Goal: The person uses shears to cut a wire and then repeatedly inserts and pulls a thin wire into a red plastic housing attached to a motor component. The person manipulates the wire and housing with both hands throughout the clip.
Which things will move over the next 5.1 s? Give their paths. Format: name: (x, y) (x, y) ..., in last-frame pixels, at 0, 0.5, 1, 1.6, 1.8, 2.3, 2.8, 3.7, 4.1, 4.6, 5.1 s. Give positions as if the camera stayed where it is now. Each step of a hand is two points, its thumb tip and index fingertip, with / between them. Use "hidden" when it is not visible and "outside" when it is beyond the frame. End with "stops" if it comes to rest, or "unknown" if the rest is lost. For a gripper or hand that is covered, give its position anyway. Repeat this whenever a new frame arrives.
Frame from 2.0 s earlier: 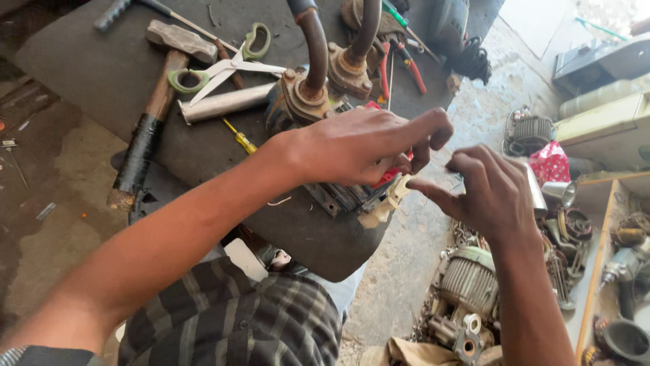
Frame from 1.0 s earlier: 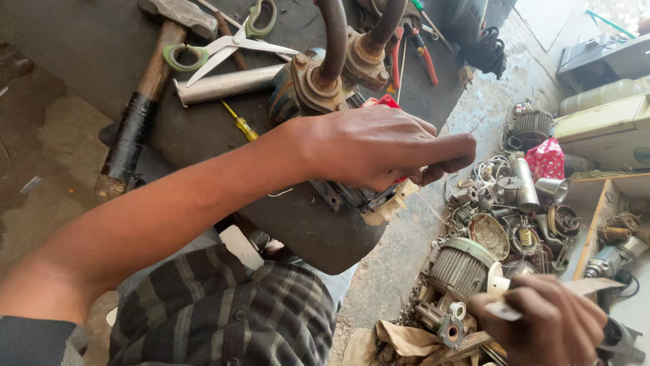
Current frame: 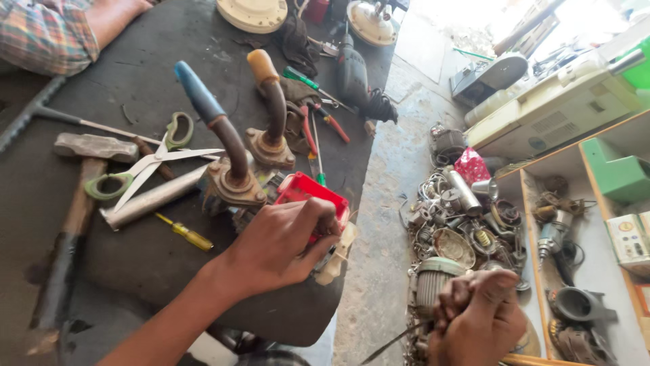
flat dark metal blade: (411, 331) (345, 239) (384, 273) (430, 315) (425, 308) (420, 294) (425, 294) (420, 297) (408, 286) (409, 290) (411, 283)
thin pale lead wire: hidden (348, 220) (336, 228) (337, 254) (341, 227) (340, 215) (346, 220) (346, 220) (346, 220) (346, 251) (341, 239)
left hand: (336, 239)/(329, 217) (328, 224)/(327, 196) (336, 230)/(331, 203) (330, 252)/(336, 248) (314, 253)/(318, 249) (335, 228)/(329, 208) (316, 177)/(317, 175) (342, 245)/(342, 237) (296, 249)/(300, 207) (338, 240)/(350, 233) (374, 304)/(383, 289)
right hand: (510, 272)/(468, 283) (345, 249)/(362, 212) (393, 245)/(398, 226) (448, 290)/(450, 271) (438, 284)/(439, 265) (419, 297)/(421, 279) (424, 300)/(424, 280) (418, 304)/(419, 284) (406, 291)/(407, 274) (407, 298)/(409, 279) (408, 290)/(410, 272)

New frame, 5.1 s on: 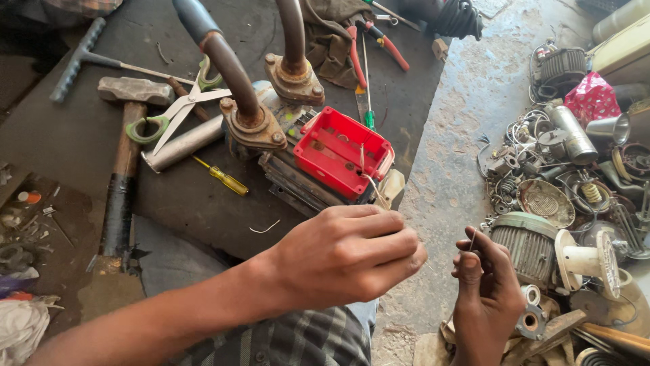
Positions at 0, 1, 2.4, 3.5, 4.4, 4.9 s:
flat dark metal blade: (472, 244) (377, 242) (412, 221) (399, 215) (377, 202) (397, 157)
thin pale lead wire: (378, 191) (404, 209) (380, 193) (352, 178) (361, 181) (371, 174)
left hand: (412, 268)/(426, 252) (366, 147)/(347, 138) (317, 180)/(324, 160) (338, 192)/(306, 172) (342, 213)/(343, 203) (348, 214)/(347, 203)
right hand: (467, 251)/(472, 231) (369, 250)/(379, 227) (407, 233)/(417, 213) (352, 205)/(372, 172) (376, 211)/(372, 190) (404, 156)/(387, 145)

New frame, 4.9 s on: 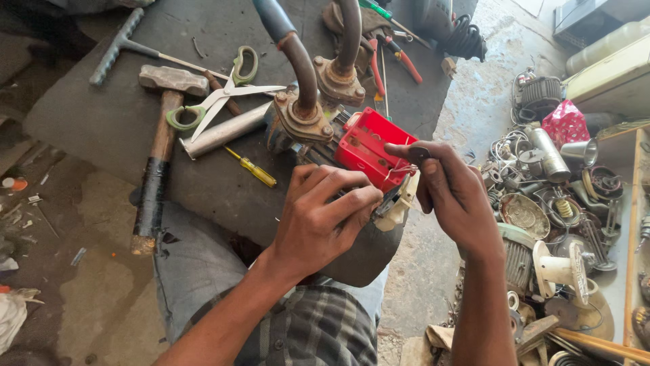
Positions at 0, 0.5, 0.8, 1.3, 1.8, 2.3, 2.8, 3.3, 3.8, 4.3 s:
flat dark metal blade: (419, 158) (433, 232) (417, 218) (415, 204) (432, 184) (448, 165) (464, 147) (466, 123) (454, 143) (441, 177)
thin pale lead wire: (398, 171) (396, 168) (417, 182) (405, 177) (427, 159) (425, 164) (418, 145) (417, 133) (416, 136) (417, 140)
left hand: (377, 206)/(378, 195) (361, 169)/(373, 153) (383, 185)/(392, 176) (386, 200)/(394, 172) (403, 169)/(407, 159) (404, 165)/(406, 156) (397, 158)/(399, 148) (402, 153)/(411, 139) stops
right hand: (428, 156)/(410, 147) (435, 227)/(432, 209) (394, 214)/(430, 188) (395, 184)/(413, 168) (441, 143)/(451, 134) (433, 192)/(452, 177) (436, 146)/(434, 131) (426, 129)/(420, 126) (424, 139)/(423, 130) (427, 143)/(423, 133)

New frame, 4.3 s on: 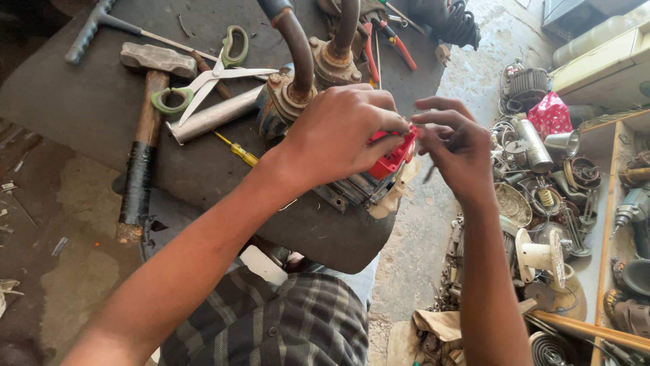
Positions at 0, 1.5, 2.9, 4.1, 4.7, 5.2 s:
flat dark metal blade: (435, 165) (434, 184) (437, 175) (422, 177) (456, 274) (427, 175)
thin pale lead wire: (412, 127) (414, 162) hidden (417, 160) (425, 165) (431, 170)
left hand: (400, 143)/(406, 130) (395, 161)/(399, 153) (408, 167)/(404, 153) (405, 163)/(419, 153) (406, 169)/(416, 161) (409, 164)/(419, 152)
right hand: (421, 130)/(417, 120) (410, 163)/(424, 175) (408, 154)/(431, 168) (413, 176)/(435, 152) (526, 239)/(518, 227) (418, 174)/(438, 160)

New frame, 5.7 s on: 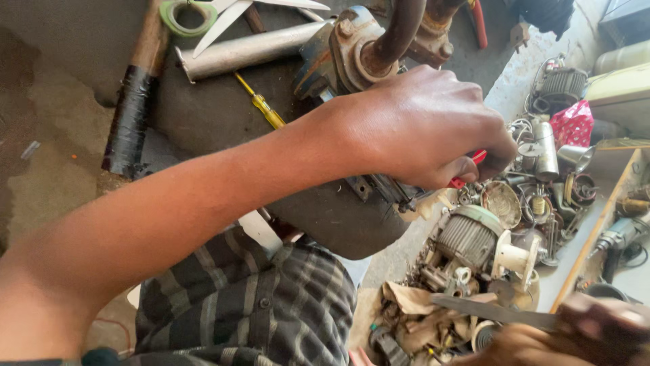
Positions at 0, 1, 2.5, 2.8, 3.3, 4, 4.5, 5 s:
flat dark metal blade: (503, 313) (513, 209) (548, 239) (478, 191) (586, 336) (437, 223) (432, 260) (434, 230)
left hand: (459, 172)/(484, 161) (466, 168)/(482, 160) (465, 176)/(494, 174) (461, 178)/(498, 167) (455, 177)/(480, 167) (446, 167)/(464, 152) (448, 167)/(458, 165) (446, 165)/(453, 158)
right hand: outside (503, 252)/(567, 260) (475, 237)/(548, 220) (454, 194)/(505, 198) (520, 295)/(586, 293) (473, 172)/(448, 200) (571, 265)/(511, 267) (472, 189)/(445, 203)

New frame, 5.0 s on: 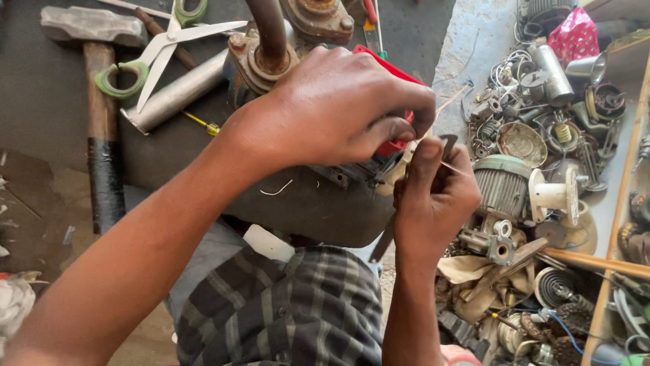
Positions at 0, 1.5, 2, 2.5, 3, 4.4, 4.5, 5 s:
flat dark metal blade: (414, 197) (552, 245) (414, 147) (438, 219) (431, 152) (583, 243) (559, 224) (440, 126)
thin pale lead wire: (445, 165) (432, 147) (433, 140) (438, 140) (434, 137) (445, 147) (449, 146) (437, 124)
left hand: (399, 131)/(405, 123) (394, 129)/(399, 117) (401, 123)/(414, 101) (410, 136)/(409, 119) (407, 135)/(409, 120) (417, 135)/(419, 121) (416, 136)/(416, 120) (415, 131)/(426, 113)
right hand: (434, 146)/(420, 168) outside/(582, 223) (404, 148)/(428, 113) (463, 170)/(467, 150) (423, 165)/(450, 137) (647, 220)/(605, 209) (585, 180)/(563, 171) (412, 141)/(460, 125)

